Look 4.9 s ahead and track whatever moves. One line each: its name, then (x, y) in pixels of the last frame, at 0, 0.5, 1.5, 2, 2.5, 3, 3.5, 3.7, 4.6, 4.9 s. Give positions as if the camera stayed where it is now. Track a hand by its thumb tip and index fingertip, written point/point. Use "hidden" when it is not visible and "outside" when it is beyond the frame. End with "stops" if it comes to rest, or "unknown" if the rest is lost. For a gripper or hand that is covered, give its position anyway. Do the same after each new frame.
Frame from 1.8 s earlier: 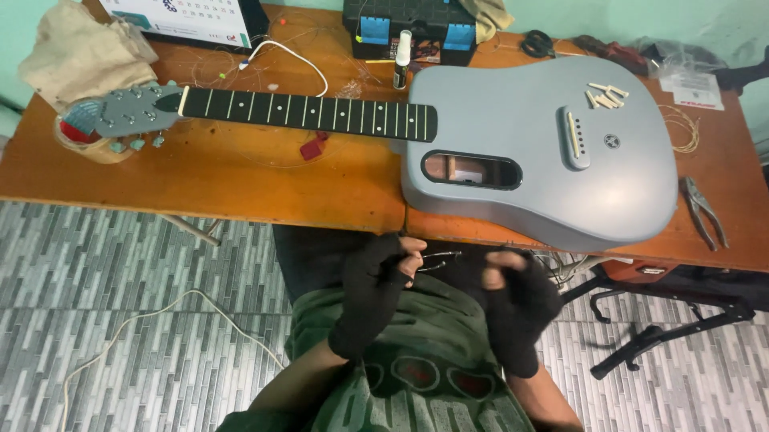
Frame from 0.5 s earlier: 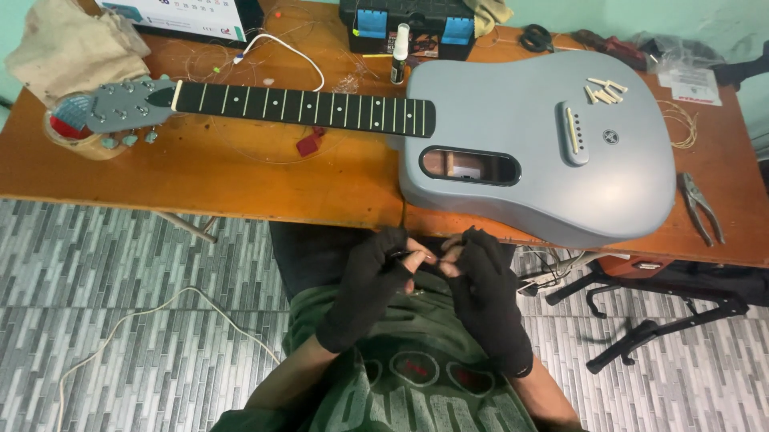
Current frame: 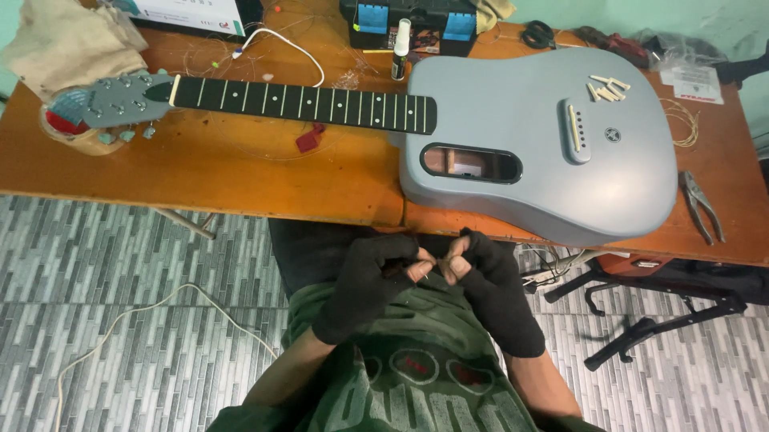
silver metal pliers: (699, 200) (699, 200) (699, 200) (614, 247) (527, 294) (440, 281) (435, 279) (429, 275) (447, 276) (443, 282)
short thin metal wire: (436, 265) (434, 272) (397, 257) (426, 262) (432, 279) (412, 275) (411, 272) (416, 270) (439, 286) (436, 290)
left hand: (422, 256)/(436, 251) (435, 261)/(437, 258) (386, 254)/(389, 261) (416, 251)/(423, 258) (424, 260)/(438, 263) (419, 252)/(423, 257) (420, 249)/(425, 258) (421, 243)/(425, 244) (433, 264)/(432, 265) (439, 267)/(441, 274)
right hand: (447, 256)/(445, 261) (437, 267)/(435, 270) (690, 187)/(715, 167) (712, 221)/(722, 180) (510, 313)/(509, 314) (438, 304)/(445, 316) (441, 295)/(430, 299) (427, 300)/(423, 298) (445, 292)/(429, 265) (449, 293)/(439, 280)

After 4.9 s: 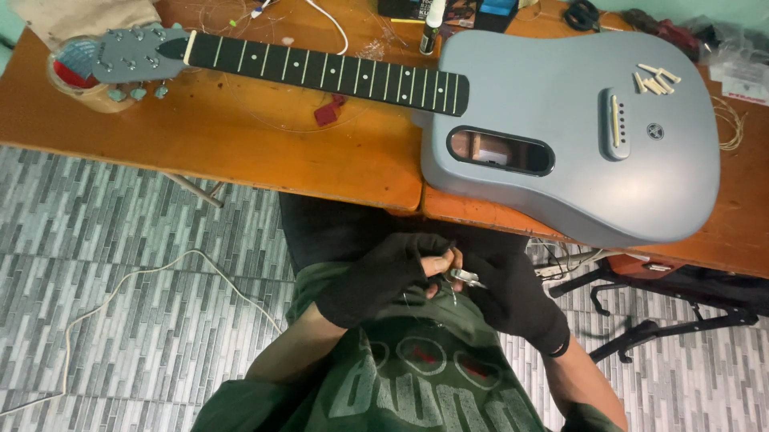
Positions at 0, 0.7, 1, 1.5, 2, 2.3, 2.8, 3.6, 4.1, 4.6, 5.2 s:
silver metal pliers: (469, 278) (481, 282) (473, 280) (472, 276) (475, 277) (481, 266) (450, 246) (542, 221) (486, 226) (521, 242) (518, 248)
short thin metal wire: (449, 281) (449, 276) (445, 268) (445, 265) hidden hidden hidden (448, 243) (456, 303) (456, 248) (470, 246)
left hand: (455, 258)/(457, 265) (456, 266)/(455, 268) (448, 246)/(453, 260) (448, 243)/(451, 260) (456, 257)/(455, 260) (449, 253)/(456, 247) (432, 294)/(438, 282) (381, 232)/(384, 215) (460, 297)/(465, 286) (457, 225)/(456, 221) (474, 253)/(468, 243)
right hand: (461, 284)/(452, 270) (474, 293)/(477, 298) (464, 287)/(467, 293) (455, 290)/(458, 293) (466, 289)/(474, 291) (462, 283)/(488, 290) (436, 264)/(452, 274) (471, 235)/(505, 244) (454, 269)/(470, 254) (475, 253)/(470, 242) (471, 248)/(470, 233)

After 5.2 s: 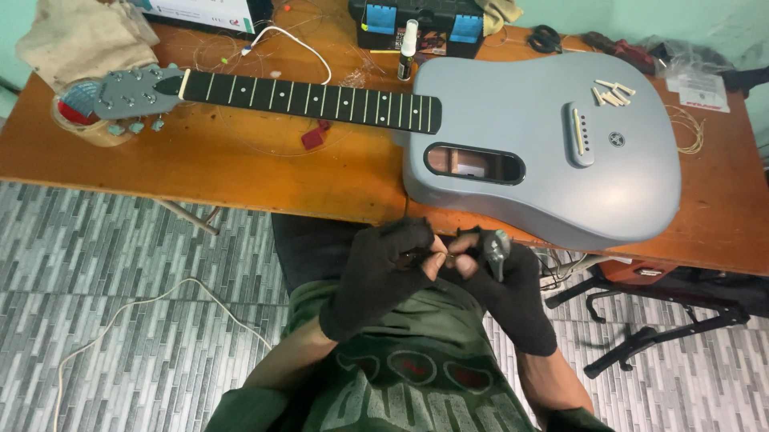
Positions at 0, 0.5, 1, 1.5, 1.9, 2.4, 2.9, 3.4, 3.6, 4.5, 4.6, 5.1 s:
silver metal pliers: (496, 254) (464, 283) (457, 286) (452, 284) (452, 282) (456, 291) (466, 296) (454, 295) (462, 280) (455, 300) (456, 303) (453, 290)
short thin metal wire: (449, 254) (439, 272) (432, 280) (425, 279) (427, 286) (430, 295) (437, 279) (426, 277) (435, 266) (424, 271) stops
left hand: (452, 259)/(446, 251) (447, 263)/(450, 261) (444, 264)/(448, 272) (438, 258)/(441, 265) (435, 259)/(433, 259) (445, 268)/(443, 262) (432, 271)/(436, 265) (421, 253)/(433, 257) (436, 271)/(430, 256) (423, 262)/(432, 266) (433, 273)/(432, 271) (436, 259)/(442, 265)
right hand: (451, 257)/(450, 242) (462, 297)/(446, 272) (453, 296)/(440, 273) (442, 301)/(431, 279) (440, 302)/(435, 266) (448, 306)/(434, 309) (435, 304)/(456, 327) (436, 302)/(433, 280) (446, 289)/(433, 257) (440, 319)/(423, 316) (439, 324)/(420, 315) (440, 313)/(422, 289)

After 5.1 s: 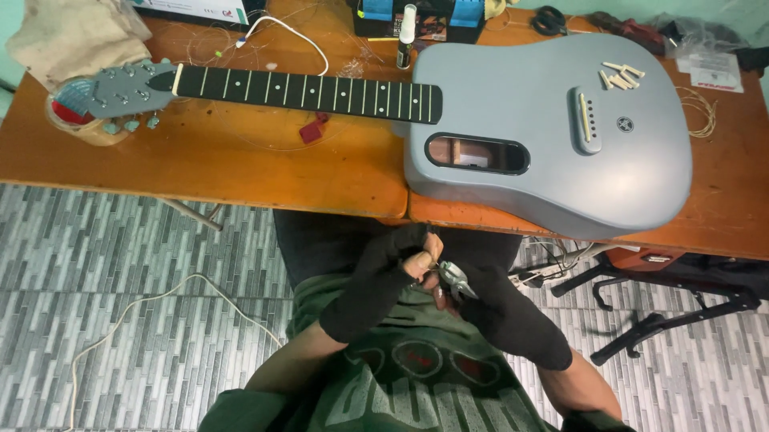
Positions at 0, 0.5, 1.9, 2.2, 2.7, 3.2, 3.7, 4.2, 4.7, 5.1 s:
silver metal pliers: (457, 283) (456, 280) (467, 284) (471, 255) (456, 249) (453, 237) (456, 238) (458, 243) (472, 276) (463, 277)
short thin metal wire: (433, 264) (437, 263) hidden hidden (421, 237) (429, 244) (434, 250) (434, 246) (437, 289) (438, 279)
left hand: (439, 253)/(445, 258) (436, 253)/(434, 263) (439, 283)/(431, 272) (434, 263)/(425, 250) (406, 231)/(410, 228) (420, 234)/(427, 237) (427, 238)/(433, 241) (433, 241)/(434, 240) (437, 254)/(440, 260) (443, 252)/(449, 258)
right hand: (444, 306)/(425, 283) (450, 296)/(439, 299) (468, 261)/(459, 241) (468, 261)/(459, 238) (449, 253)/(455, 232) (438, 232)/(468, 223) (434, 244)/(462, 218) (434, 252)/(463, 222) (466, 296)/(452, 257) (465, 297)/(443, 254)

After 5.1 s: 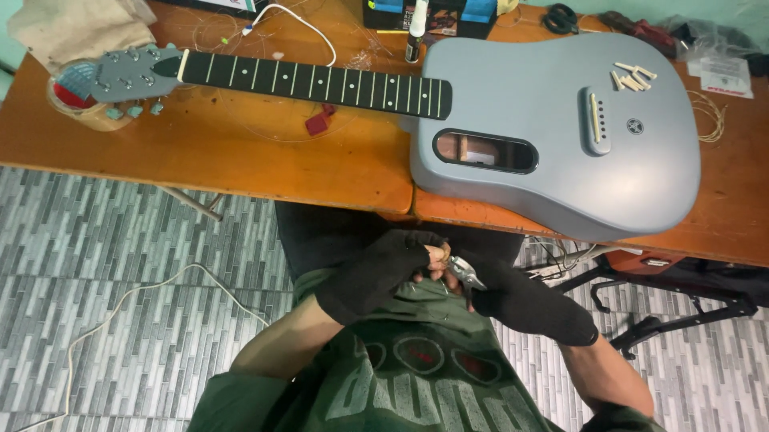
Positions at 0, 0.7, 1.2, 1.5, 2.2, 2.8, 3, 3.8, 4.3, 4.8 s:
silver metal pliers: (466, 275) (464, 278) (467, 279) (470, 285) (459, 239) (459, 246) (464, 251) (454, 272) (458, 253) (456, 250)
short thin metal wire: (442, 276) (439, 268) (446, 264) (444, 259) (439, 243) (440, 244) (442, 245) (438, 243) stops
left hand: (448, 249)/(455, 256) (458, 250)/(464, 244) (456, 259)/(451, 247) (451, 260)/(454, 252) (435, 235)/(437, 233) (439, 234)/(440, 237) (445, 242)/(444, 238) (425, 269)/(425, 263) (433, 235)/(433, 234) (428, 230)/(430, 236)
right hand: (468, 295)/(447, 251) (462, 299)/(434, 262) (468, 300)/(445, 284) (469, 301)/(455, 297) (453, 243)/(469, 226) (456, 252)/(448, 230) (443, 258)/(447, 239) (456, 271)/(457, 266) (437, 264)/(431, 234) (444, 256)/(434, 246)

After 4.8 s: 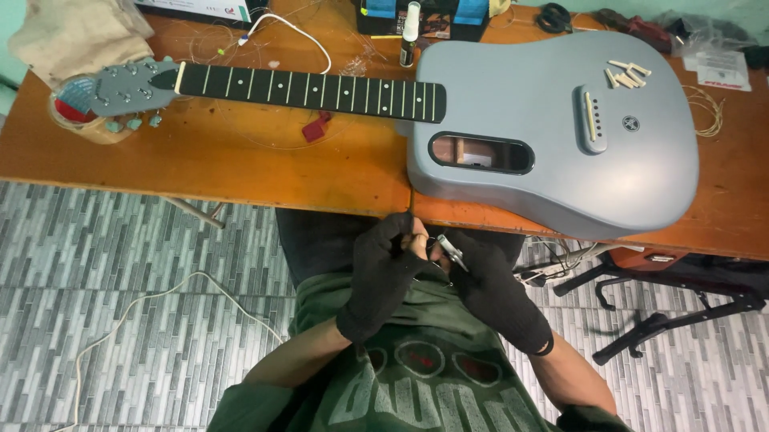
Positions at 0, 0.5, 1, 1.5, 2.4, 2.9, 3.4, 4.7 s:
silver metal pliers: (453, 253) (456, 253) (466, 251) (459, 262) (452, 250) (458, 258) (459, 270) (455, 267)
short thin metal wire: (431, 245) (435, 252) (439, 260) (440, 269) (430, 267) (435, 274) (442, 284) (439, 279)
left hand: (424, 235)/(426, 240) (431, 235)/(437, 235) (432, 246)/(436, 236) (449, 268)/(452, 277) (441, 259)/(438, 274) (434, 274)/(457, 279) (444, 289)/(456, 297) (440, 282)/(447, 289)
right hand: (442, 259)/(431, 250) (443, 253)/(442, 228) (451, 259)/(466, 228) (447, 261)/(470, 243) (454, 230)/(471, 233) (454, 237)/(472, 237) (456, 254)/(471, 247) (452, 251)/(469, 246)

